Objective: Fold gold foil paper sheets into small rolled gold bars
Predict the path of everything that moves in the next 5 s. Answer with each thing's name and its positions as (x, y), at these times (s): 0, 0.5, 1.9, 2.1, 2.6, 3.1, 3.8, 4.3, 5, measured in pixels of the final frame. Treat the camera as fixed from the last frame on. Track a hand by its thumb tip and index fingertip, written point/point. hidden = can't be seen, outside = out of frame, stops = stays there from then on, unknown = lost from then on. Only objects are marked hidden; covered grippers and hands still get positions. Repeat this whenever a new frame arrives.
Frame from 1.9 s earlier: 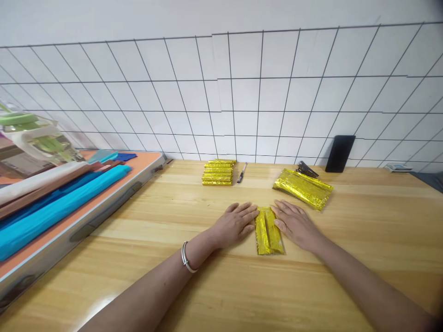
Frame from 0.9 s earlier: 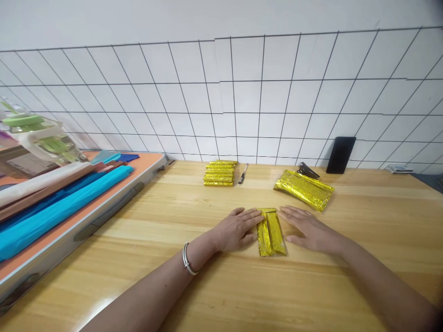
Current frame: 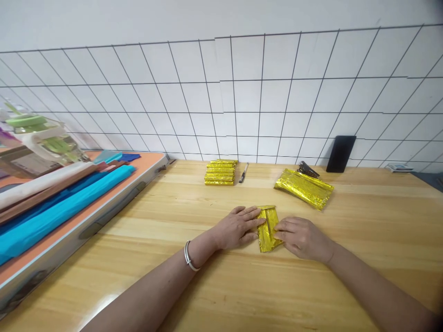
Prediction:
left hand: (256, 237)/(266, 221) (261, 262)/(271, 237) (267, 248)/(271, 248) (265, 246)/(268, 248) (265, 249)/(265, 251) (266, 249)/(264, 249) (261, 243)/(263, 247) (260, 246)/(260, 248) (262, 250)/(271, 248)
right hand: (284, 239)/(273, 238) (287, 245)/(278, 242) (280, 248)/(272, 245) (279, 248)/(273, 246) (279, 244)/(278, 246) (281, 245)/(283, 248) stops

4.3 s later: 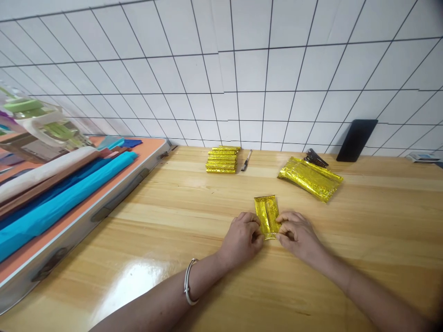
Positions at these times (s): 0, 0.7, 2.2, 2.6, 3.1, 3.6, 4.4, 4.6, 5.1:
left hand: (260, 236)/(260, 239) (262, 240)/(271, 239) (264, 260)/(273, 251) (255, 266)/(270, 252) (265, 264)/(273, 248) (261, 262)/(267, 244) (260, 262)/(264, 244) (261, 261)/(266, 241) (279, 286)/(280, 247)
right hand: (280, 235)/(283, 238) (280, 235)/(285, 238) (282, 258)/(273, 240) (286, 262)/(276, 240) (280, 262)/(275, 241) (289, 257)/(280, 242) (295, 256)/(286, 241) (294, 256)/(285, 241) (288, 262)/(280, 241)

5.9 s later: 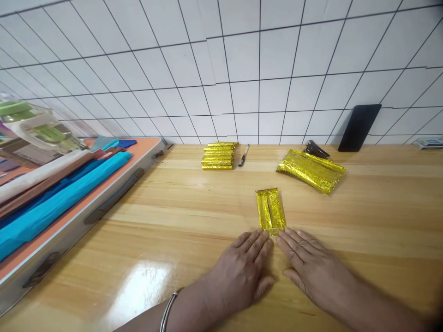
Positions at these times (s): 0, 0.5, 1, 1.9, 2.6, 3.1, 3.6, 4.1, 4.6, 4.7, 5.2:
left hand: (274, 281)/(274, 243) (268, 267)/(273, 244) (276, 272)/(277, 240) (275, 273)/(276, 241) (267, 275)/(271, 241) (266, 274)/(269, 242) (266, 273)/(269, 241) (265, 268)/(270, 238) (276, 285)/(279, 244) stops
right hand: (282, 270)/(279, 239) (286, 262)/(281, 241) (285, 259)/(279, 240) (282, 277)/(269, 241) (283, 265)/(274, 238) (288, 257)/(280, 238) (290, 256)/(282, 239) (291, 254)/(283, 237) (289, 257)/(278, 237) (288, 258)/(277, 238) (290, 203)/(285, 183)

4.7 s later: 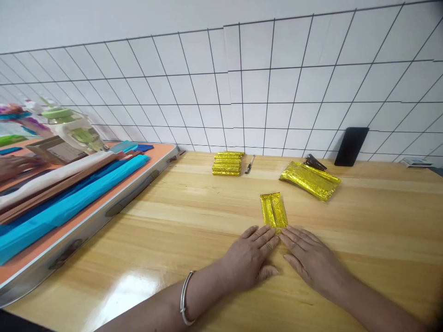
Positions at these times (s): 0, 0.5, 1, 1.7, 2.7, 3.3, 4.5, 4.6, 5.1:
folded gold foil sheet: (274, 212) (274, 215) (274, 215) (274, 217) (261, 216) stops
left hand: (279, 273)/(282, 240) (278, 273)/(281, 240) (274, 268)/(279, 239) (273, 259)/(279, 238) (245, 219)/(248, 222) (246, 225)/(252, 211) (246, 225)/(246, 221) stops
right hand: (289, 254)/(279, 236) (291, 206)/(287, 189) (285, 208)/(276, 197) (285, 210)/(277, 200) (278, 219)/(279, 219) (279, 221)/(271, 211) (281, 227)/(274, 208) (282, 227)/(275, 210) (281, 220)/(275, 215)

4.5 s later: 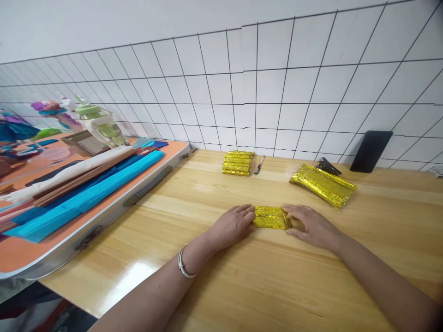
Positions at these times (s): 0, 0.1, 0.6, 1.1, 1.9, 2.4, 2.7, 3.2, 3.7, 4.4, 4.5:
right hand: (291, 231)/(284, 212) (291, 232)/(284, 213) (291, 224)/(284, 218) (292, 223)/(284, 218) (291, 228)/(289, 228) (292, 228)/(285, 223) (291, 226)/(282, 213) (292, 225)/(282, 210) (292, 225)/(283, 209) (291, 227)/(287, 228) (291, 227)/(287, 228)

